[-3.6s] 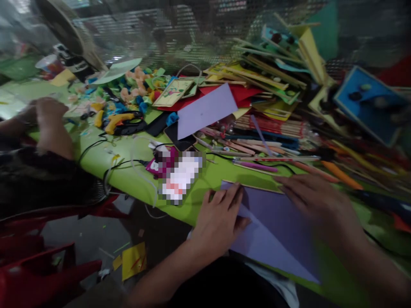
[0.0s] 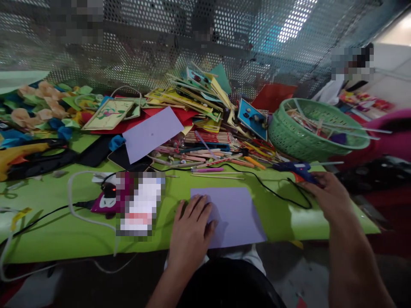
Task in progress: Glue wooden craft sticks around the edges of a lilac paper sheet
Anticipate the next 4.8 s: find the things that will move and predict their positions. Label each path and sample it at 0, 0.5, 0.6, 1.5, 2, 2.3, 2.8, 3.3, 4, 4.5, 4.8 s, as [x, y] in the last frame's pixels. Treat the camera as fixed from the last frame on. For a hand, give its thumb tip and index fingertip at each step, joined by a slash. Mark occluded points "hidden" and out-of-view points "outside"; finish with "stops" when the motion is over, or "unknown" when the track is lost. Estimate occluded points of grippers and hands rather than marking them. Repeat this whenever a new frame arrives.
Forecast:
blue hot glue gun: [299, 171] [349, 172] [372, 176] outside [346, 208] [258, 205] [203, 199] [193, 198] stops
left hand: [210, 218]/[213, 206] [222, 211]/[227, 193] [239, 203]/[240, 176] [190, 281]/[202, 273] [180, 263]/[189, 242] [209, 237]/[209, 217] stops
right hand: [298, 179]/[309, 176] [316, 188]/[326, 178] [320, 192]/[330, 179] [351, 197]/[346, 185] [310, 205]/[302, 195] [271, 201]/[266, 200] [223, 203]/[225, 205] [218, 201]/[221, 202] [217, 200]/[220, 200] [217, 200]/[220, 200] [220, 198]/[224, 201]

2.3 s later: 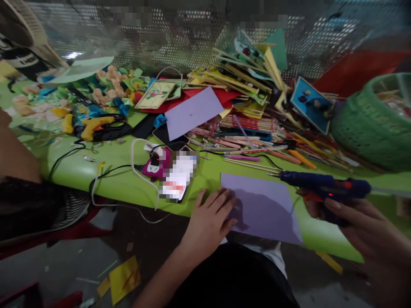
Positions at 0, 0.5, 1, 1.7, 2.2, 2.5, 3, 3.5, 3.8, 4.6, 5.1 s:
blue hot glue gun: [328, 188] [259, 180] [256, 178] [256, 177] [255, 177] [259, 177] [259, 178] [263, 178] [262, 178] [265, 178] [266, 178]
right hand: [321, 201]/[312, 200] [255, 191]/[255, 194] [250, 187]/[251, 190] [249, 186]/[250, 188] [249, 186]/[250, 188] [252, 186]/[255, 190] [252, 186]/[258, 193] [258, 188]/[266, 197] [257, 187]/[269, 199] [257, 187]/[266, 195] [259, 188]/[265, 194]

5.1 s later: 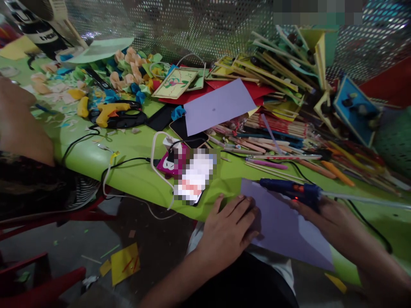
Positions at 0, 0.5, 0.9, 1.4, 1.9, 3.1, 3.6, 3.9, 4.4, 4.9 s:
blue hot glue gun: [297, 190] [297, 191] [299, 192] [299, 191] [308, 194] [316, 197] [314, 197] [314, 197] [312, 196] [308, 195]
right hand: [289, 201]/[292, 207] [290, 201]/[292, 208] [291, 202]/[295, 210] [291, 202]/[302, 215] [300, 205]/[310, 219] [308, 207]/[312, 218] [306, 207]/[311, 218] [305, 208]/[312, 219] [304, 207]/[312, 219] [302, 206]/[307, 217]

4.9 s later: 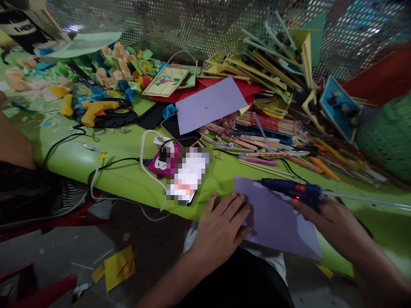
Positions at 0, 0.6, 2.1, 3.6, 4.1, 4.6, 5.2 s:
blue hot glue gun: [297, 190] [307, 194] [310, 194] hidden [315, 196] stops
left hand: [251, 227]/[251, 208] [250, 227]/[251, 207] [249, 225]/[251, 207] [252, 228]/[255, 207] [278, 245]/[279, 220] stops
right hand: [292, 201]/[297, 211] [299, 204]/[310, 218] [300, 205]/[312, 218] unknown

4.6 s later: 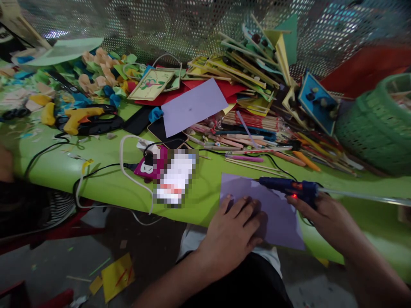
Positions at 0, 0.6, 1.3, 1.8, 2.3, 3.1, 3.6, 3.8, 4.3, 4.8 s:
blue hot glue gun: [295, 188] [296, 189] [295, 189] [303, 191] [303, 191] [299, 190] [298, 190] [301, 191] [307, 192] [311, 193]
right hand: [287, 197]/[304, 213] [288, 198]/[299, 211] [287, 198]/[296, 209] [295, 201]/[304, 213] [295, 199]/[315, 216] [292, 199]/[304, 211] [291, 198]/[297, 208] [295, 199]/[302, 209] [300, 201]/[311, 214] [304, 202]/[314, 214]

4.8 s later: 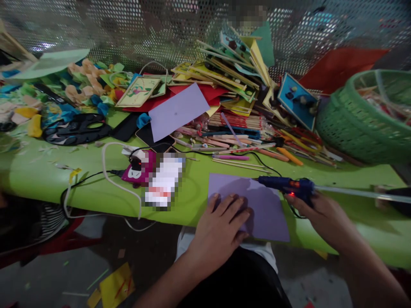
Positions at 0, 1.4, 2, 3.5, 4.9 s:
blue hot glue gun: [292, 187] [295, 188] [297, 188] [307, 190] [298, 188]
left hand: [248, 232]/[251, 212] [248, 232]/[250, 211] [275, 245]/[270, 213] [271, 238]/[270, 213] [269, 236]/[271, 214]
right hand: [286, 196]/[297, 207] [288, 196]/[300, 209] [290, 198]/[295, 204] [297, 199]/[297, 205] [290, 197]/[298, 207]

